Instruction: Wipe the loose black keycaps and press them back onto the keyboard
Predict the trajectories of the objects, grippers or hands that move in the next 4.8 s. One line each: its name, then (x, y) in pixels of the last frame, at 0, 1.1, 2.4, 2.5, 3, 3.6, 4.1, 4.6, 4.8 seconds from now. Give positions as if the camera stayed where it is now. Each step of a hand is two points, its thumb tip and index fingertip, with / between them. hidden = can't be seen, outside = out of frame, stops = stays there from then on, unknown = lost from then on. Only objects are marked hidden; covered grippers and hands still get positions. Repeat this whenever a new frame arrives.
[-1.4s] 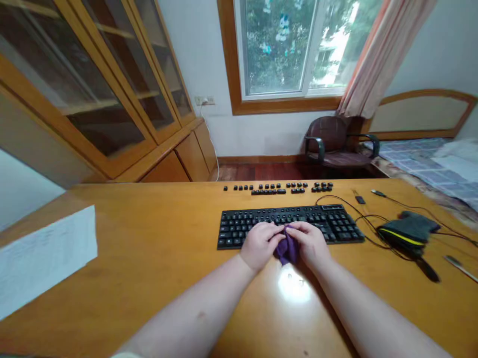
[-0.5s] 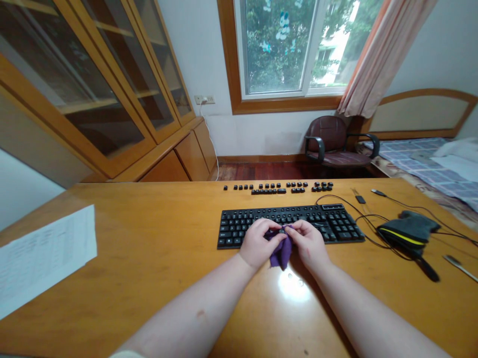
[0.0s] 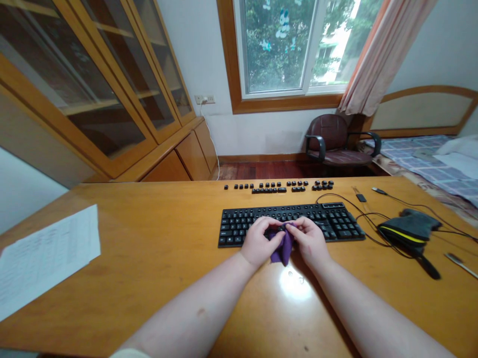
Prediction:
purple cloth: (283, 250) (283, 243) (282, 245) (282, 245) (282, 246) (281, 247) (287, 238) (286, 239) (282, 246)
black keyboard: (291, 225) (291, 225) (291, 225) (289, 224) (278, 221) stops
black keycap: (283, 227) (258, 212) hidden hidden hidden hidden hidden hidden hidden
black keycap: (254, 191) (254, 191) (254, 191) (254, 191) (254, 191) (254, 191) (272, 210) (281, 224) (281, 224)
left hand: (282, 234)/(282, 228) (256, 216)/(259, 213) (253, 215)/(254, 208) (251, 215)/(253, 208) (244, 203)/(245, 197) (254, 195)/(252, 191) (274, 217)/(270, 209) (277, 230)/(276, 219) (278, 228)/(279, 225)
right hand: (288, 226)/(292, 229) (288, 224)/(294, 226) (285, 228)/(290, 229) (286, 228)/(290, 230) (285, 228)/(290, 231) (284, 229)/(287, 231) (293, 222)/(291, 217) (289, 223)/(285, 215) (280, 232)/(278, 220)

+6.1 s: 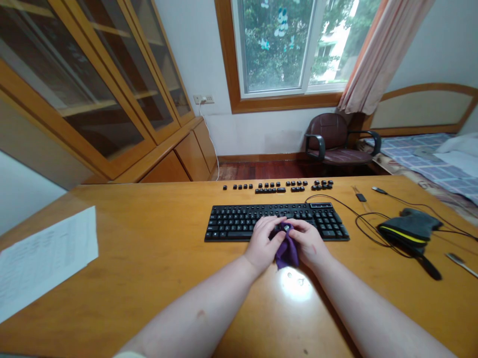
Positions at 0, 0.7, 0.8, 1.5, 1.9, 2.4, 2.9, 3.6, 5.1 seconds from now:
black keycap: (286, 228) (286, 227) (286, 227) (285, 229) (284, 228) (284, 231) (284, 230) (285, 226) (250, 208)
left hand: (284, 234)/(286, 220) (285, 233)/(282, 224) (285, 233)/(283, 227) (282, 233)/(283, 230) (280, 231)/(282, 229) (283, 234)/(286, 230) (281, 234)/(285, 230) (284, 234)/(284, 232) (251, 207)/(252, 208)
right hand: (287, 232)/(287, 223) (286, 230)/(287, 225) (286, 230)/(286, 226) (287, 232)/(289, 229) (287, 231)/(287, 229) (284, 234)/(286, 228) (285, 230)/(286, 231) (288, 224)/(286, 221) (293, 220)/(290, 218)

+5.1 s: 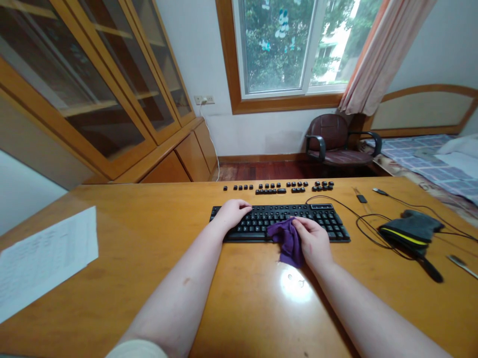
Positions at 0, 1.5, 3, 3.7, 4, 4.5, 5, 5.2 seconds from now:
black keycap: (258, 192) (258, 192) (286, 220) stops
left hand: (251, 208)/(252, 208) (251, 211)/(250, 205) (286, 223)/(286, 216) (284, 222)/(290, 214) (285, 224)/(291, 217) (284, 223)/(288, 221) (285, 224)/(284, 221) (282, 222)/(288, 224)
right hand: (293, 221)/(290, 219) (292, 221)/(289, 220) (303, 218)/(296, 217) (293, 221)/(288, 213) (288, 225)/(287, 216) (288, 225)/(286, 216) (292, 220)/(291, 216) (292, 220)/(291, 215)

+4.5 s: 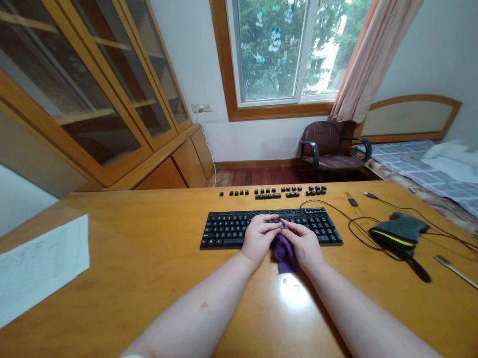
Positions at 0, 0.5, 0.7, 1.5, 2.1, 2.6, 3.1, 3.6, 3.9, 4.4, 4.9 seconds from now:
black keycap: (282, 226) (284, 225) (284, 224) (283, 226) (284, 224) (284, 227) (282, 229) (284, 229) (285, 228) (253, 205) (252, 214)
left hand: (279, 228)/(283, 226) (280, 228)/(279, 226) (277, 227)/(282, 229) (280, 228)/(283, 225) (277, 226)/(281, 224) (283, 232)/(286, 223) (281, 232)/(286, 226) (281, 233)/(286, 227) (283, 233)/(287, 226) (254, 207)/(256, 203) (252, 215)/(254, 214)
right hand: (282, 230)/(281, 221) (286, 225)/(286, 221) (287, 225)/(286, 220) (284, 228)/(282, 222) (286, 225)/(283, 221) (286, 228)/(286, 227) (283, 232)/(287, 230) (284, 230)/(292, 226) (288, 226)/(293, 226) stops

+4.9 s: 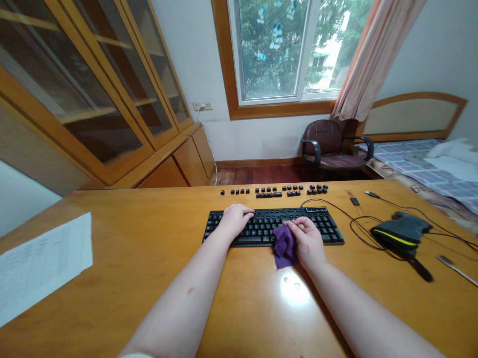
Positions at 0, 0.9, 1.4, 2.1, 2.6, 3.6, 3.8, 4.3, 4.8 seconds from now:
black keycap: (258, 196) (258, 196) (258, 196) (258, 196) (259, 195) (275, 226) (278, 229) (284, 239) (281, 224)
left hand: (253, 214)/(255, 212) (253, 214)/(253, 212) (252, 217)/(253, 210) (253, 201)/(253, 192) (260, 200)/(258, 197) (278, 232)/(276, 221) (281, 233)/(281, 226) (287, 243)/(289, 236) (278, 230)/(280, 220)
right hand: (290, 223)/(296, 224) (289, 224)/(295, 225) (288, 225)/(294, 225) (286, 226)/(292, 228) (286, 226)/(292, 228) (292, 222)/(292, 218) (294, 222)/(294, 220) (296, 220)/(294, 221) (285, 229)/(284, 220)

